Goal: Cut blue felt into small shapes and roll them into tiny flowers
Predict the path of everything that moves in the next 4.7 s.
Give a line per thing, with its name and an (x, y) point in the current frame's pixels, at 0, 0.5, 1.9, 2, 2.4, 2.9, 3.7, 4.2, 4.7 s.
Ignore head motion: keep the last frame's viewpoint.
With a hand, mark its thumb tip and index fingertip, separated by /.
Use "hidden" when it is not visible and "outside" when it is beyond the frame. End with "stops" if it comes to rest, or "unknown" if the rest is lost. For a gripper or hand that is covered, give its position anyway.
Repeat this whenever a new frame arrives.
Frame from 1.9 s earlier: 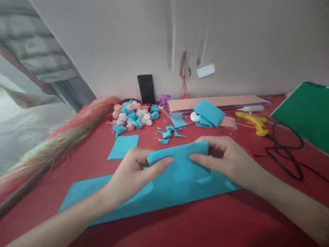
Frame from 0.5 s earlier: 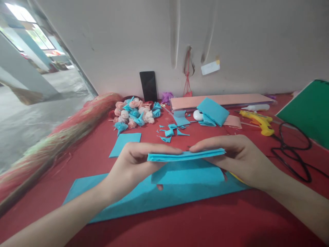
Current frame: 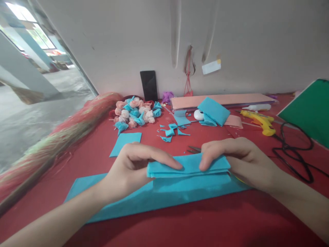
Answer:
folded blue felt piece: (189, 173) (192, 184) (191, 194) (193, 199) (204, 216) (196, 200) (189, 194) (198, 178) (175, 160)
left hand: (173, 170)/(180, 169) (175, 180)/(186, 179) (182, 186)/(171, 210) (185, 188)/(176, 210) (192, 201)/(187, 222) (186, 193)/(181, 220) (190, 188)/(182, 198) (175, 173)/(167, 190) (182, 162)/(176, 177)
right hand: (212, 164)/(203, 175) (210, 167)/(215, 180) (204, 175)/(222, 195) (202, 185)/(217, 210) (200, 205)/(224, 234) (214, 162)/(237, 179) (189, 190)/(213, 196) (208, 163)/(224, 174) (186, 162)/(191, 173)

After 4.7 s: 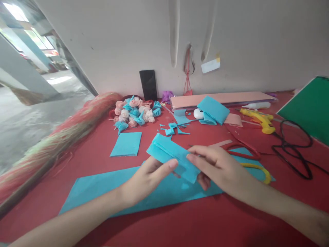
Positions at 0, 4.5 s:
folded blue felt piece: (175, 158) (166, 125)
left hand: (181, 160)/(176, 174) (168, 128)/(175, 131)

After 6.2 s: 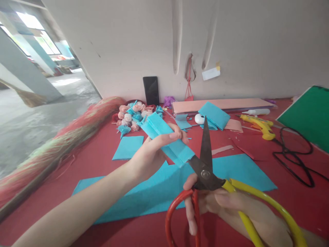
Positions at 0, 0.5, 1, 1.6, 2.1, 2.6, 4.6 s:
folded blue felt piece: (168, 139) (171, 136) (171, 134) (170, 135) (172, 138) (179, 148) (186, 152)
scissors with red and yellow handles: hidden hidden (212, 176) (212, 183) (210, 187) (210, 183) (214, 183)
left hand: (181, 134)/(181, 139) (185, 139)/(181, 139) (182, 138)/(183, 143) (180, 141)/(181, 144) (178, 145)/(179, 140) (186, 156)/(184, 153) (183, 149)/(179, 155)

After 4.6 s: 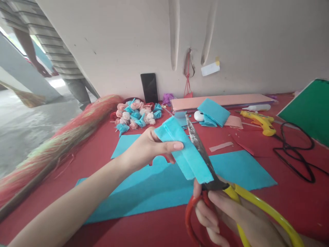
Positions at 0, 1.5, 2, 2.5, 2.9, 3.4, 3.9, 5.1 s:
folded blue felt piece: (184, 150) (185, 172) (186, 158) (185, 155) (194, 164) (192, 157) (197, 164) (198, 161)
scissors with red and yellow handles: (213, 180) (209, 174) (213, 142) (208, 161) (211, 165) stops
narrow blue felt strip: hidden hidden hidden hidden (206, 166) (219, 133) (195, 123) (192, 124)
left hand: (180, 146)/(177, 152) (188, 169)/(186, 168) (192, 156)/(177, 161) (191, 152)/(187, 155) (203, 165)/(199, 164) (196, 155)/(195, 160) (199, 159)/(198, 166) (185, 148)/(199, 148)
right hand: (199, 186)/(188, 195) (200, 184)/(195, 189) (204, 150)/(204, 152) (210, 162)/(201, 158) (194, 168)/(192, 174) (210, 132)/(208, 139) (196, 114)/(192, 122) (206, 149)/(201, 151)

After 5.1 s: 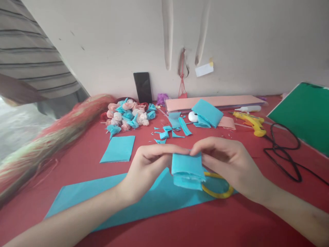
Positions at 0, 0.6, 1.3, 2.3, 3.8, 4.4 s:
folded blue felt piece: (188, 170) (187, 168) (192, 158) (185, 169) (195, 181) (197, 179)
left hand: (175, 155)/(189, 155) (170, 158)/(184, 167) (183, 159)/(184, 171) (185, 175)/(189, 172) (193, 173)/(183, 174) (193, 174)/(186, 175)
right hand: (197, 156)/(191, 159) (200, 155)/(192, 166) (208, 153)/(196, 148) (193, 166)/(187, 157) (186, 163)/(194, 171) (190, 157)/(191, 171)

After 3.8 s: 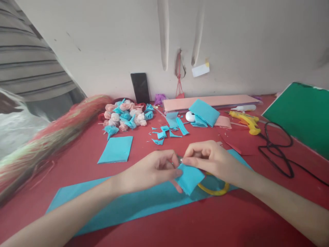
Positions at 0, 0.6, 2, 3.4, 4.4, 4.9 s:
folded blue felt piece: (189, 178) (190, 175) (181, 157) (162, 133) (136, 116) (143, 126)
scissors with red and yellow handles: (197, 169) (197, 169) (197, 169) (188, 165) (185, 144) (184, 152)
left hand: (187, 170)/(178, 171) (187, 171)/(180, 173) (183, 157)/(180, 160) (164, 139)/(162, 129) (140, 118)/(136, 117) (150, 127)/(143, 130)
right hand: (180, 161)/(188, 169) (183, 155)/(184, 169) (184, 161)/(191, 168) (205, 172)/(186, 156) (184, 157)/(179, 151) unknown

